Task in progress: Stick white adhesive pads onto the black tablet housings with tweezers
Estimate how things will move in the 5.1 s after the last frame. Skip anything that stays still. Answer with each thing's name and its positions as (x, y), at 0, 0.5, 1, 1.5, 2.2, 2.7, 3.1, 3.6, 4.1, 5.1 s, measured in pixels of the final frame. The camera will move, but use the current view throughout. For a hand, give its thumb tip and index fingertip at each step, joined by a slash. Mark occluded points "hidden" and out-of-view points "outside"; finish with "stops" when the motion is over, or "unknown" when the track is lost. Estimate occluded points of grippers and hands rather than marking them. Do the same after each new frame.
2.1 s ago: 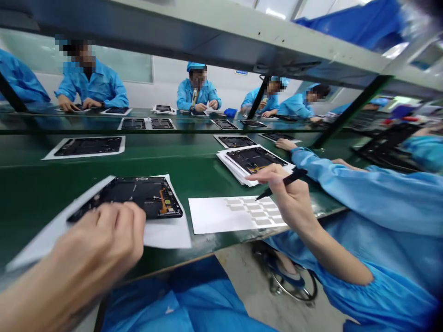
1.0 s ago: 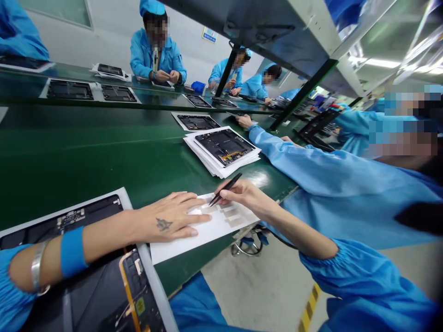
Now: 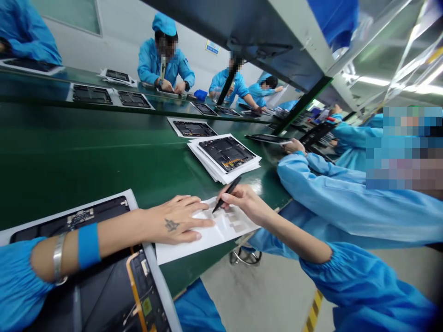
black tweezers: (227, 194) (166, 173) (113, 180) (110, 180) (110, 180) (111, 180) (115, 185) (104, 202) (132, 181) (135, 184)
black tablet housing on white sheet: (93, 277) (93, 311) (89, 292) stops
white adhesive pad: (217, 216) (151, 192) (117, 210) stops
left hand: (199, 237)/(214, 226) (72, 207)/(82, 205) (65, 229)/(93, 219) (68, 228)/(92, 221) (66, 229)/(92, 220) (62, 229)/(98, 216) (67, 229)/(97, 217) (68, 230)/(98, 216) (70, 230)/(98, 220) (70, 231)/(102, 217)
right hand: (219, 195)/(219, 199) (156, 169)/(160, 174) (92, 183)/(115, 192) (90, 184)/(115, 192) (89, 185)/(115, 192) (90, 187)/(114, 194) (96, 188)/(107, 196) (85, 212)/(89, 218) (116, 182)/(129, 189) (118, 185)/(132, 193)

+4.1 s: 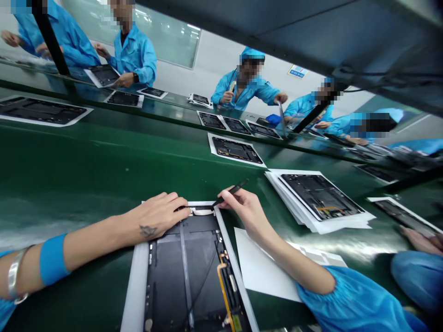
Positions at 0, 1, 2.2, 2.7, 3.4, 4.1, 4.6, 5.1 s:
black tweezers: (229, 194) (230, 197) (230, 230) (227, 240) (233, 218) (233, 199) (233, 198) (210, 198)
left hand: (175, 214)/(191, 214) (174, 214)/(194, 213) (176, 216)/(194, 213) (175, 216)/(193, 214) (176, 216)/(195, 213) (176, 216)/(197, 214) (178, 211)/(203, 214) (175, 216)/(195, 215)
right hand: (220, 191)/(220, 198) (221, 193)/(221, 202) (218, 228)/(211, 223) (217, 232)/(210, 227) (227, 217)/(220, 215) (223, 197)/(220, 205) (229, 195)/(222, 200) (207, 197)/(203, 204)

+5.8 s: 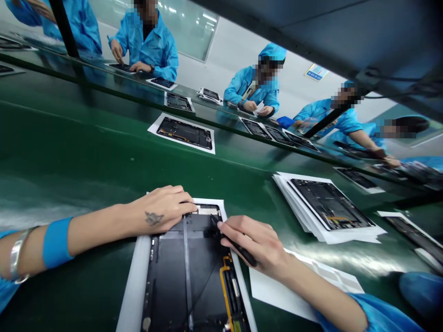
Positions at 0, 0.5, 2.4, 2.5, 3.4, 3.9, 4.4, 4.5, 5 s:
black tweezers: (234, 243) (238, 232) (238, 225) (232, 230) (232, 234) (237, 197) (240, 198) (240, 197) (196, 206)
black tablet housing on white sheet: (184, 132) (184, 132) hidden (81, 182) stops
right hand: (224, 238)/(214, 229) (227, 229)/(219, 222) (226, 226)/(219, 220) (221, 230)/(211, 222) (221, 227)/(211, 220) (229, 195)/(226, 202) (230, 195)/(226, 201) (229, 196)/(225, 202) (203, 204)/(201, 211)

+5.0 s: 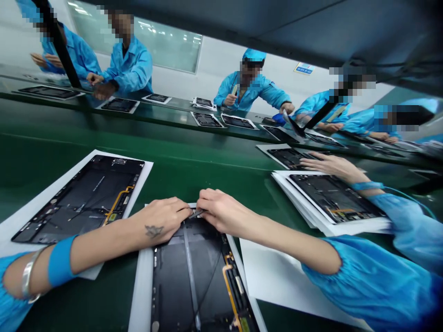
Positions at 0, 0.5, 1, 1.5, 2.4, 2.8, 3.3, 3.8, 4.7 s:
black tweezers: (197, 213) (208, 212) (221, 230) (207, 210) (243, 212) (284, 221) (269, 229) hidden hidden
black tablet housing on white sheet: (194, 274) (194, 274) (194, 274) (194, 274) (194, 268) (188, 198) (166, 135) (161, 131) (161, 131)
black tablet housing on white sheet: (289, 158) (289, 158) (289, 158) (289, 158) (289, 158) (289, 158) (289, 158) (268, 147) (250, 146)
white adhesive pad: (206, 213) (206, 213) (206, 213) (206, 213) (206, 213) (191, 141) hidden hidden hidden
left hand: (176, 218)/(189, 217) (174, 220)/(188, 219) (174, 221)/(187, 220) (174, 223)/(187, 221) (179, 203)/(182, 201) (167, 142)/(164, 144) (153, 123)/(148, 116) (186, 211)/(213, 209) (168, 202)/(192, 200)
right hand: (203, 210)/(203, 217) (216, 212)/(215, 217) (222, 225)/(208, 219) (206, 211)/(201, 215) (236, 207)/(223, 209) (276, 211)/(264, 213) (267, 219)/(255, 222) (244, 151)/(247, 145) (223, 151)/(224, 146)

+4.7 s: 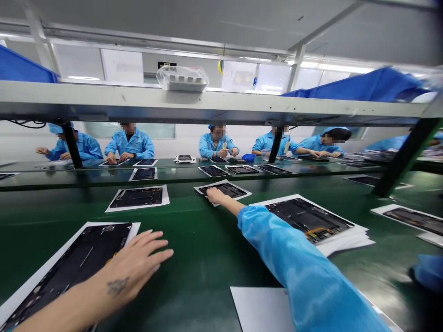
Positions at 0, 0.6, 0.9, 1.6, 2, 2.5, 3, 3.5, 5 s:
black tweezers: hidden (318, 256) (405, 284) (321, 272) (309, 267) (306, 264) (328, 238) (201, 235) (198, 238)
black tablet housing on white sheet: (224, 191) (201, 245) (168, 324) (180, 304) (180, 304) (180, 304) (180, 304) outside outside
white adhesive pad: hidden hidden hidden hidden hidden (303, 295) (295, 250) (192, 261) (193, 266)
right hand: (204, 199)/(204, 194) (307, 248)/(265, 255) (402, 254)/(357, 276) (310, 271)/(307, 276) (298, 265)/(300, 276) (294, 265)/(301, 278) (315, 231)/(307, 240) (192, 232)/(197, 246) (189, 238)/(200, 254)

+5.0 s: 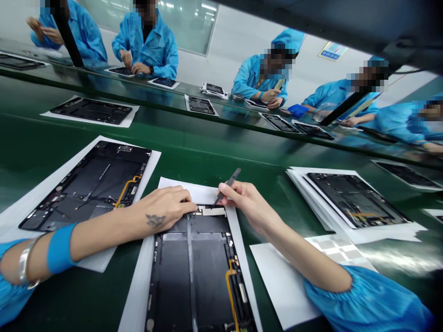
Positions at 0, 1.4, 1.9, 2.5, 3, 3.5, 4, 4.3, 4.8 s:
black tweezers: (227, 186) (226, 209) (246, 200) (246, 200) (247, 201) (248, 202) (224, 189) (202, 212) (216, 210)
left hand: (184, 207)/(194, 212) (181, 207)/(195, 211) (188, 212)/(201, 211) (189, 213)/(202, 210) (188, 212)/(202, 210) (188, 213)/(201, 210) (197, 211)/(219, 209) (181, 214)/(195, 212) (181, 215)/(195, 215)
right hand: (217, 184)/(224, 201) (212, 209)/(205, 208) (238, 196)/(234, 205) (236, 197)/(232, 207) (236, 197)/(232, 207) (235, 198)/(232, 210) (221, 193)/(215, 201) (208, 211)/(208, 217) (224, 211)/(222, 216)

